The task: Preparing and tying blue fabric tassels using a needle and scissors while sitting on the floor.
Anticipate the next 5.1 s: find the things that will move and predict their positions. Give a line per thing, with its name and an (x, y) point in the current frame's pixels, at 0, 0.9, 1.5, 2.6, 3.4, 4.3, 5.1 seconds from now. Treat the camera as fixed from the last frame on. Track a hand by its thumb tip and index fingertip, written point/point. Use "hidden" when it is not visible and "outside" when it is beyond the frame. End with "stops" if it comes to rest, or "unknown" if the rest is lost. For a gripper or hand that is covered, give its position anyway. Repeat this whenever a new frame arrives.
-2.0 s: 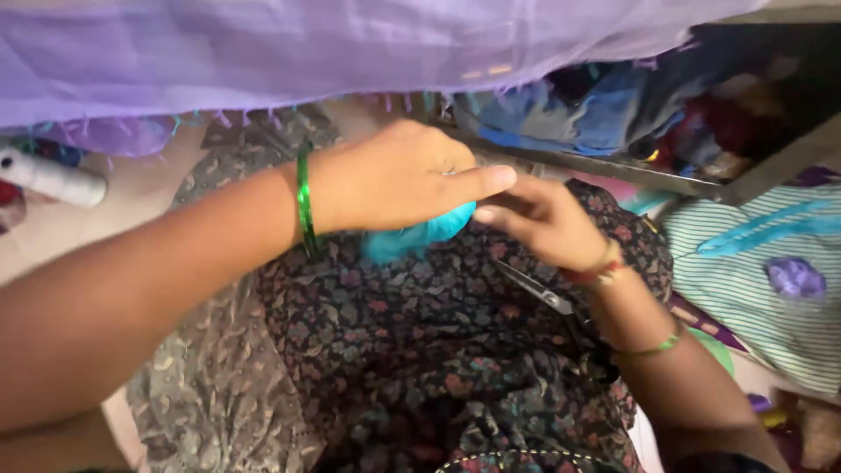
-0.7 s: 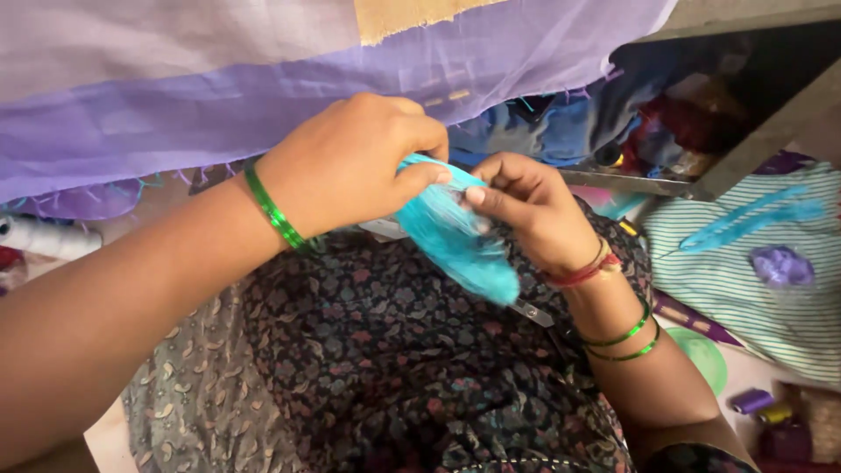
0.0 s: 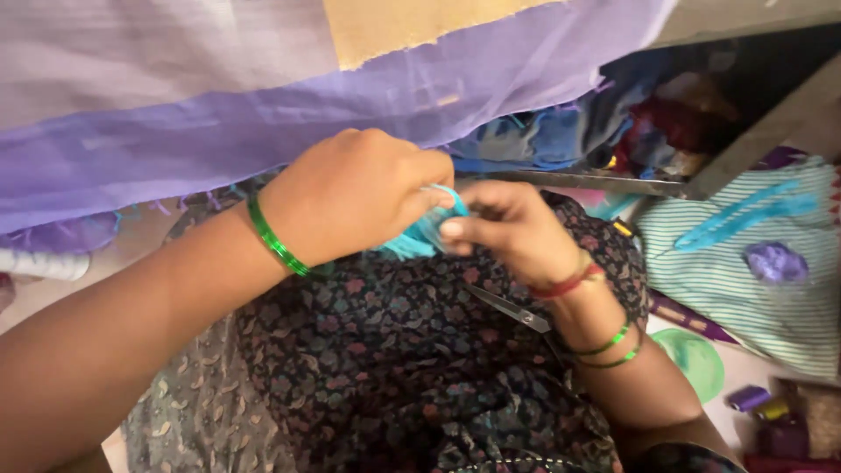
thick turquoise thread bundle: (423, 234) (450, 245) (424, 249) (349, 351) (293, 388) (335, 350) (322, 354)
thin turquoise thread strand: hidden hidden (494, 264) (329, 311) (284, 319) hidden (576, 282)
left hand: (445, 200)/(433, 185) (442, 217)/(438, 205) (413, 275)/(410, 275) (280, 371)/(296, 378) (224, 380)/(242, 384) unknown
right hand: (445, 231)/(434, 214) (466, 238)/(455, 185) (592, 258)/(580, 249) (369, 258)/(375, 257) (305, 398)/(291, 385) (370, 339)/(365, 325) (672, 310)/(663, 309)

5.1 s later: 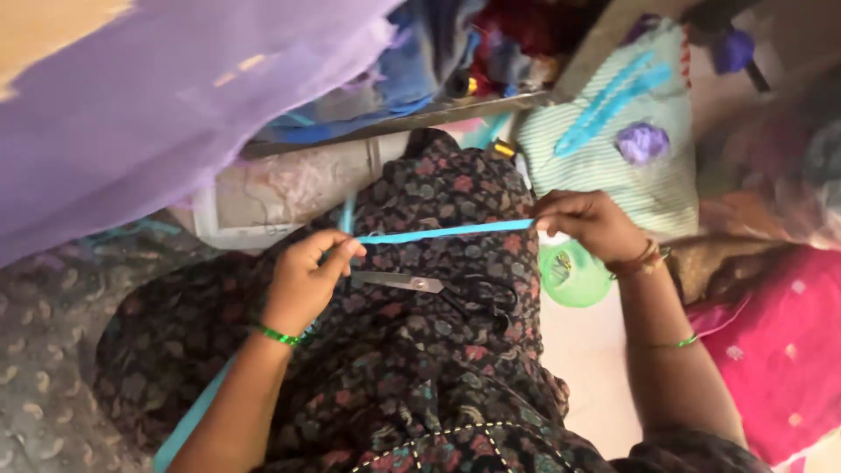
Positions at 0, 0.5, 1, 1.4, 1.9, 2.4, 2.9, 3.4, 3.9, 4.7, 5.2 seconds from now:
thin turquoise thread strand: (444, 233) (440, 238) (268, 308) (187, 376) (189, 386) (174, 391) (186, 380) (182, 384) (178, 382) (184, 389) (187, 382)
black-handled metal scissors: (427, 285) (427, 285) (427, 285) (427, 285) (427, 285) (427, 285) (457, 279) (398, 288) (392, 285) (442, 264) (442, 264)
left hand: (353, 248)/(358, 254) (346, 263)/(349, 267) (181, 343)/(191, 339) (82, 463)/(60, 445) (303, 309)/(292, 293) (286, 300)/(280, 299) (278, 265)/(273, 268) (253, 259)/(264, 258) (262, 265)/(269, 267) (301, 258)/(302, 257) (307, 267)/(308, 264)
right hand: (538, 227)/(532, 228) (527, 208)/(531, 198) (349, 288)/(348, 293) (294, 301)/(300, 306) (332, 284)/(337, 287) (390, 250)/(392, 245) (512, 324)/(493, 292) (439, 341)/(441, 332) (424, 344)/(434, 328) (555, 255)/(556, 254) (555, 253)/(560, 257)

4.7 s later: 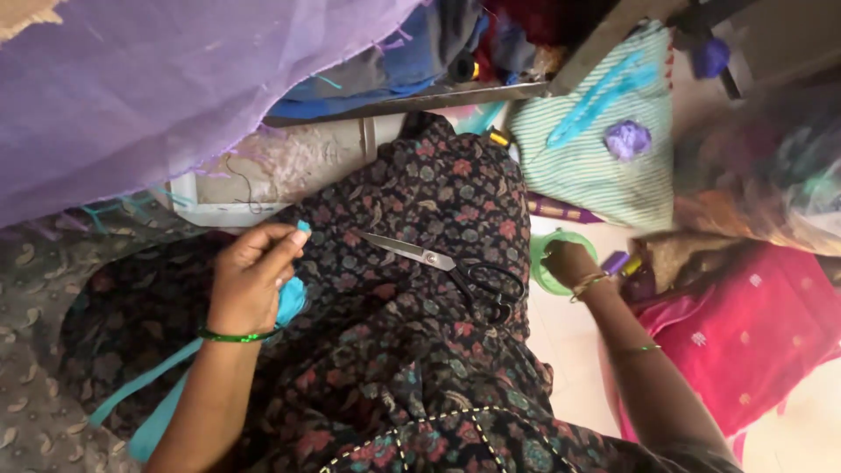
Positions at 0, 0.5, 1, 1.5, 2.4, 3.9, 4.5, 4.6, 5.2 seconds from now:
thin turquoise thread strand: (164, 367) (168, 360) (168, 355) (165, 359) (169, 360) (168, 370) (181, 364) stops
long sewing needle: hidden hidden (558, 257) (563, 251) hidden (349, 294) (324, 288) stops
left hand: (298, 239)/(298, 238) (303, 248)/(303, 246) (324, 250)/(324, 249) (308, 269)/(309, 269) (319, 282)/(322, 282) (307, 304)/(306, 288) (299, 289)/(305, 280) stops
right hand: (547, 257)/(548, 257) (547, 255)/(551, 259) (576, 244)/(584, 224) (579, 245)/(579, 232) (529, 239)/(530, 237) (331, 284)/(331, 284) (343, 290)/(334, 276) (339, 292)/(334, 285) (328, 305)/(329, 297)

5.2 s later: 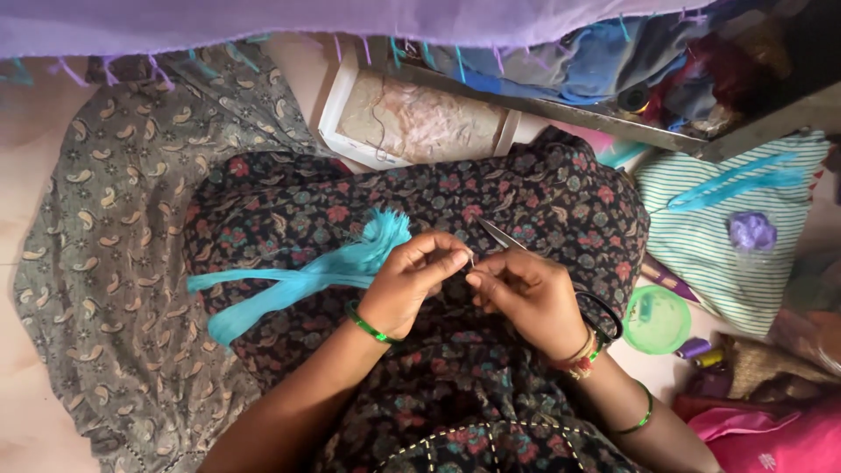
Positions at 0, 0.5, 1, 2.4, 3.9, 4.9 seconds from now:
left hand: (459, 258)/(464, 256) (462, 261)/(466, 259) (466, 270)/(465, 271) (460, 265)/(463, 256) (466, 292)/(463, 285) (468, 287)/(462, 275)
right hand: (477, 281)/(477, 274) (475, 283)/(474, 276) (476, 283)/(480, 255) (488, 279)/(489, 248) (484, 283)/(478, 273) (484, 274)/(483, 272)

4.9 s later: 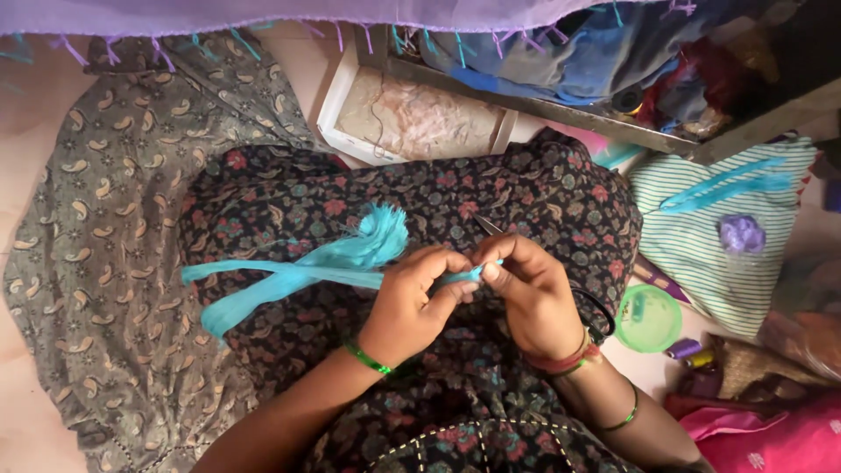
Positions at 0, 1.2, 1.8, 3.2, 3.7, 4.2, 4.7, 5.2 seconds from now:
thin turquoise thread strand: (342, 276) (343, 276) (382, 284) (353, 276) (342, 259) (348, 276) (347, 276) (337, 259)
long sewing needle: hidden hidden hidden hidden (495, 292) (488, 270) (481, 279) (471, 290)
left hand: (467, 283)/(462, 271) (453, 280)/(442, 296) (405, 222)/(399, 222) (350, 233)/(344, 226) (433, 259)/(443, 228) (481, 271)/(477, 264) (471, 270)/(465, 269) (455, 248)/(439, 241)
right hand: (484, 270)/(483, 269) (580, 225)/(595, 224) (549, 230)/(545, 221) (465, 292)/(450, 277) (501, 270)/(495, 276) (516, 261)/(505, 265) (488, 272)/(478, 266) (483, 260)/(479, 272)

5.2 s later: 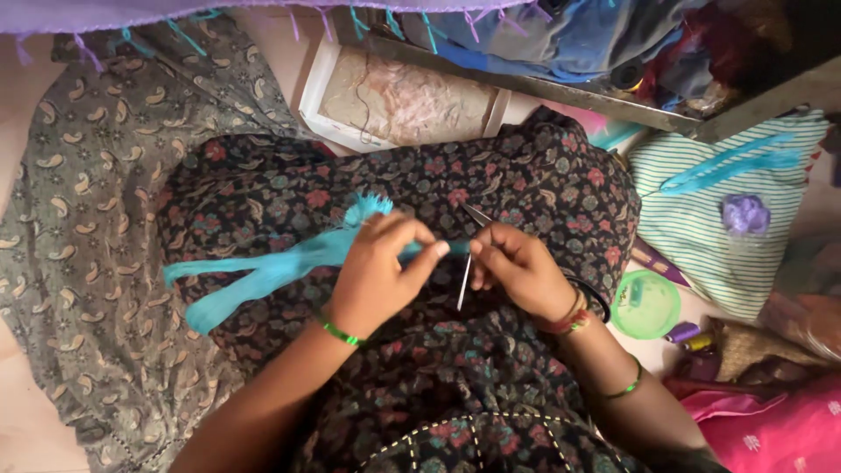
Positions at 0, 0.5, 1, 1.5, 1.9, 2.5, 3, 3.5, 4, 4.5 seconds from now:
thin turquoise thread strand: (322, 256) (315, 249) (317, 250) (403, 234) (499, 209) (412, 86) (473, 191) (485, 215) (569, 179) (598, 163)
long sewing needle: (464, 282) hidden hidden hidden (429, 230) (500, 50) (536, 149) (527, 180) (817, 42) outside
left hand: (446, 241)/(429, 234) (441, 267)/(427, 266) (430, 250)/(430, 248) (365, 183)/(362, 167) (402, 215)/(398, 204) outside (457, 101)/(468, 121) (451, 155)/(489, 168) (478, 216)/(476, 241) (441, 199)/(442, 230)
right hand: (477, 250)/(473, 262) (450, 256)/(446, 251) (447, 251)/(452, 256) (467, 324)/(465, 323) (632, 205)/(631, 220) (433, 211)/(430, 207) (520, 163)/(539, 133) (545, 186)/(542, 186) outside/(822, 11) outside

